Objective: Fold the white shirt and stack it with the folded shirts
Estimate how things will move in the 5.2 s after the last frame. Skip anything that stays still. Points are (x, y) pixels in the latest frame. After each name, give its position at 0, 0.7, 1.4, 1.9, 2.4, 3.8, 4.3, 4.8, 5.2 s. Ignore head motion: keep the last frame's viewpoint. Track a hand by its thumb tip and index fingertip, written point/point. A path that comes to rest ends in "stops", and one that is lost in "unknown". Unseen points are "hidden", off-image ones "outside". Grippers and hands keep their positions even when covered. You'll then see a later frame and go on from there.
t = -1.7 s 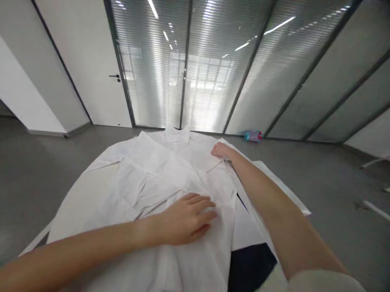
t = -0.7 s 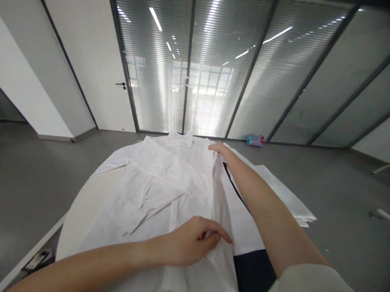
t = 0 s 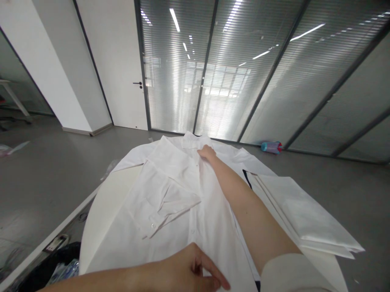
white button-up shirt: (180, 203) (176, 202) (176, 200) (178, 198) (179, 198) (188, 201) (195, 202) (205, 201) (198, 201)
left hand: (220, 287)/(229, 290) (217, 291)/outside (209, 274)/(200, 275) (231, 283)/(247, 268) (231, 291)/outside (158, 156)/(151, 150) (186, 152)/(185, 150) unknown
right hand: (198, 151)/(203, 149) (196, 147)/(197, 144) (192, 148)/(196, 144) (191, 148)/(196, 143) (187, 148)/(187, 141) (123, 279)/(137, 282) outside (190, 291)/(188, 284) outside/(200, 286)

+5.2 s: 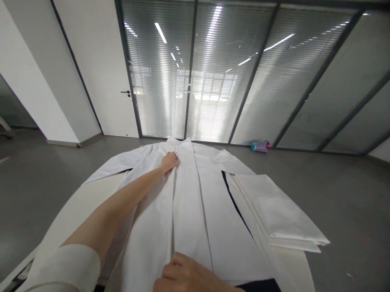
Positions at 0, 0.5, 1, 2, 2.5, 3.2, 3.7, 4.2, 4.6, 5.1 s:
white button-up shirt: (172, 207) (172, 207) (171, 210) (171, 210) (173, 212) (169, 217) (164, 221) stops
left hand: (177, 159)/(176, 157) (183, 163)/(182, 168) (188, 175)/(186, 173) (189, 171)/(190, 169) (198, 190)/(203, 178) (152, 224)/(164, 220) outside outside outside outside
right hand: outside outside outside outside outside (206, 248)/(195, 251) outside outside/(191, 285) outside/(177, 279) outside/(181, 291)

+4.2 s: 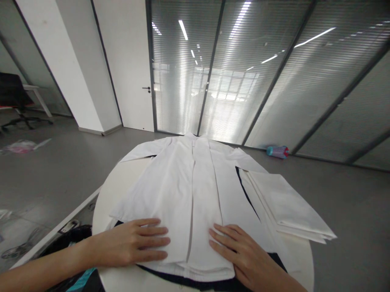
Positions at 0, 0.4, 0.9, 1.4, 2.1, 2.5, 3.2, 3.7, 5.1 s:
white button-up shirt: (188, 196) (189, 196) (189, 195) (189, 197) (195, 180) (195, 175) (192, 174) (190, 178) (191, 174)
left hand: (149, 256)/(171, 256) (165, 290)/(198, 241) outside/(206, 269) (148, 225)/(173, 218) (172, 176)/(174, 179) (171, 167)/(173, 176) (166, 186)/(166, 188) (165, 182)/(163, 191) (193, 186)/(194, 175)
right hand: (236, 255)/(208, 242) (220, 254)/(197, 235) (218, 260)/(200, 243) (222, 226)/(206, 216) (212, 199)/(208, 198) (216, 198)/(215, 204) (221, 194)/(218, 201) (220, 192)/(218, 192) (191, 182)/(193, 173)

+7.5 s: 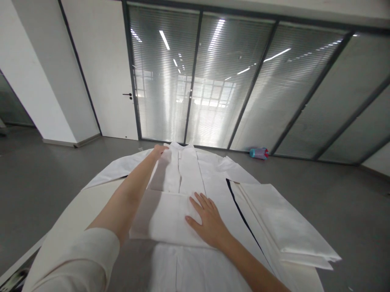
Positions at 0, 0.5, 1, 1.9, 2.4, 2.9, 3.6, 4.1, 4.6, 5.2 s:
right hand: (186, 216)/(189, 198) (189, 204)/(190, 196) (203, 145)/(197, 152) (192, 179)/(189, 171) (195, 179)/(191, 172) (197, 179)/(194, 174) (179, 173)/(183, 166) (192, 171)/(197, 169) unknown

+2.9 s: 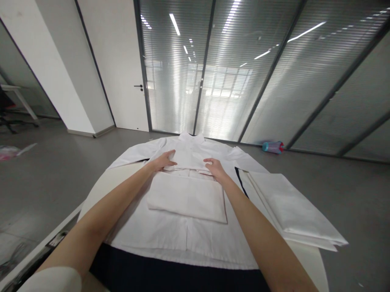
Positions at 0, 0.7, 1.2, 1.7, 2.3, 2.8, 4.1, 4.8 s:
white button-up shirt: (188, 183) (187, 185) (187, 183) (187, 182) (188, 182) (188, 180) (187, 195) (185, 195)
left hand: (180, 165)/(176, 151) (187, 161)/(188, 155) (179, 157)/(175, 151) (173, 156)/(171, 147) (170, 173)/(169, 157) (171, 170)/(171, 159) (156, 174)/(168, 171) (184, 188)/(185, 176)
right hand: (206, 166)/(203, 162) (189, 160)/(193, 154) (201, 158)/(207, 157) unknown

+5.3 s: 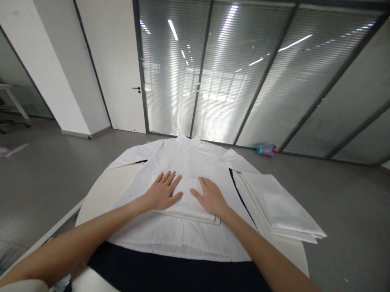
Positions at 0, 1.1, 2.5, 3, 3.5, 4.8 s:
white button-up shirt: (185, 198) (183, 195) (282, 199) (281, 196) (294, 201) (288, 198)
right hand: (191, 190)/(198, 178) (203, 185)/(210, 180) (302, 213)/(306, 214) (275, 177)/(275, 173) (242, 175)/(251, 169) (202, 168)/(203, 164)

